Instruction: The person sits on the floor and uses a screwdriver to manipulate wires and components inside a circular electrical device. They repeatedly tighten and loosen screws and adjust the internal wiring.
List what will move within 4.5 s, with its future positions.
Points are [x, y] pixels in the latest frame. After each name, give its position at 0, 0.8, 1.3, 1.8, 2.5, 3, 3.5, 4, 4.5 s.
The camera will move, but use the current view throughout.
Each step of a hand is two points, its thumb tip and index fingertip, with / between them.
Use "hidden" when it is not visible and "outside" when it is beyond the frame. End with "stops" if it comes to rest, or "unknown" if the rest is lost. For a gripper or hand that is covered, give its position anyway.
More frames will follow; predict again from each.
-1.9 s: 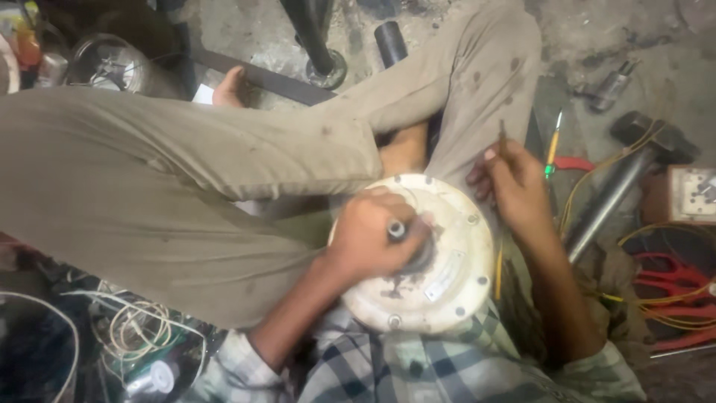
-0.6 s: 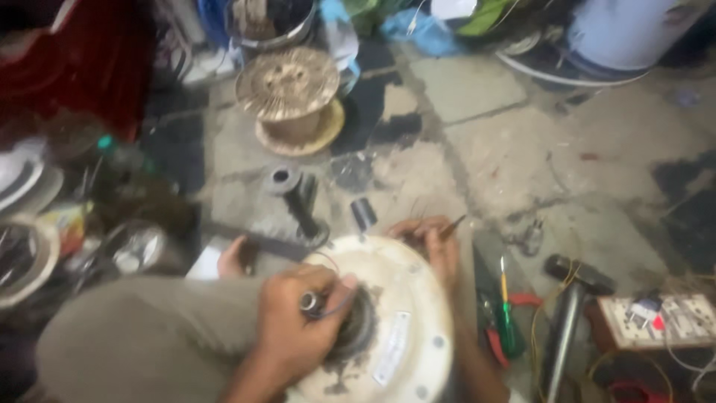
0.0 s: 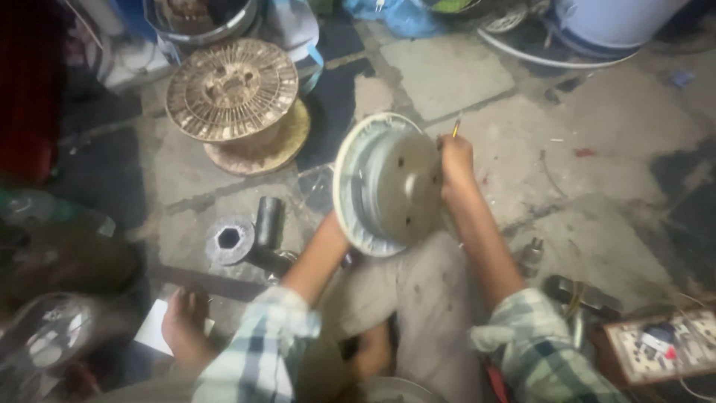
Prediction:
round grey metal fan cover: [386, 392] [386, 392] [388, 397] [408, 386] outside [447, 363] [533, 210] [503, 203] [511, 208]
small white cylindrical capacitor: [530, 257] [530, 257] [530, 257] [530, 257] [536, 271] outside [517, 232] [487, 219] [488, 218]
small yellow screwdriver: [455, 131] [440, 122] [441, 382] hidden hidden hidden hidden [540, 171] [412, 137]
left hand: [371, 165]/[396, 172] [372, 173]/[386, 174] [332, 352]/[345, 353] outside/[369, 400] [365, 374]/[350, 373] [387, 332]/[370, 336] [363, 206]/[339, 198] [350, 191]/[344, 198] [348, 190]/[359, 188]
right hand: [444, 138]/[438, 145] [440, 129]/[443, 132] [448, 372]/[439, 363] [521, 333]/[525, 324] [533, 278]/[528, 273] [510, 376]/[525, 353] [583, 246]/[577, 248] [518, 197]/[515, 205] [409, 138]/[410, 143]

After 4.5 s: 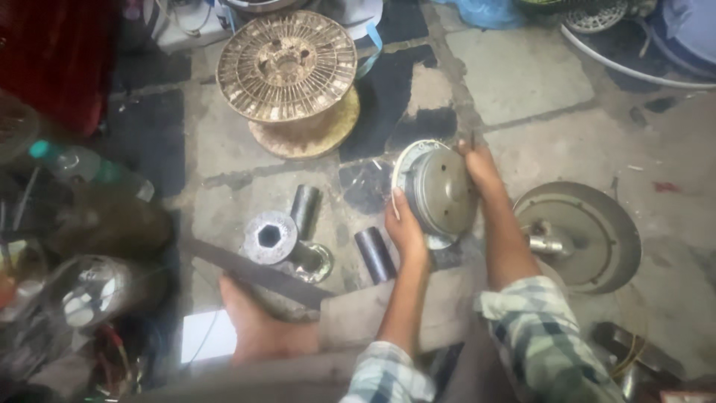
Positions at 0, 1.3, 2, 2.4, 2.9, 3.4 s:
cream ceiling fan motor: [434, 193] outside outside outside outside outside
small yellow screwdriver: [471, 142] hidden hidden outside [581, 398] [581, 398]
left hand: [395, 191]/[405, 189] outside outside outside outside outside
right hand: [462, 141]/[460, 146] outside [473, 387]/[467, 382] [588, 378]/[583, 362] outside outside

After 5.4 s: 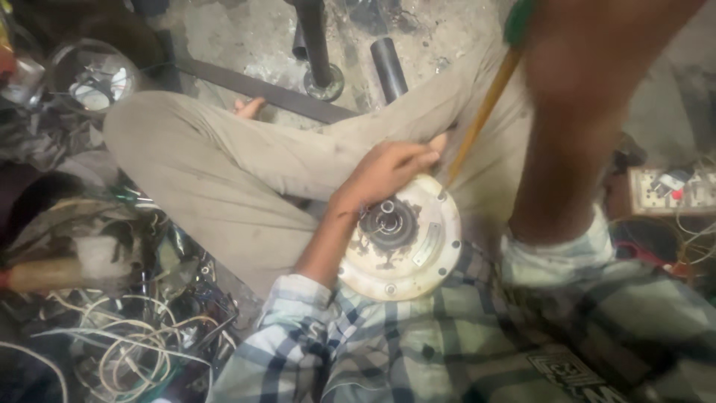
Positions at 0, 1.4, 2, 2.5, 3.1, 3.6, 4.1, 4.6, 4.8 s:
cream ceiling fan motor: [397, 237] [394, 229] [402, 243] [400, 238] [404, 250] [393, 255] [397, 251] [399, 253] [395, 247]
long screwdriver with green handle and yellow shaft: [498, 84] [516, 96] [463, 97] [501, 94] [503, 143] [473, 99] [535, 159] hidden [598, 59]
left hand: [439, 167]/[442, 164] [432, 169]/[430, 164] [438, 178]/[440, 131] [435, 179]/[435, 177] [437, 183]/[445, 154] [428, 188]/[428, 187] [435, 194]/[423, 194] [431, 197]/[427, 197] [429, 147]/[442, 146]
right hand: outside outside outside outside outside outside outside/[462, 4] outside outside

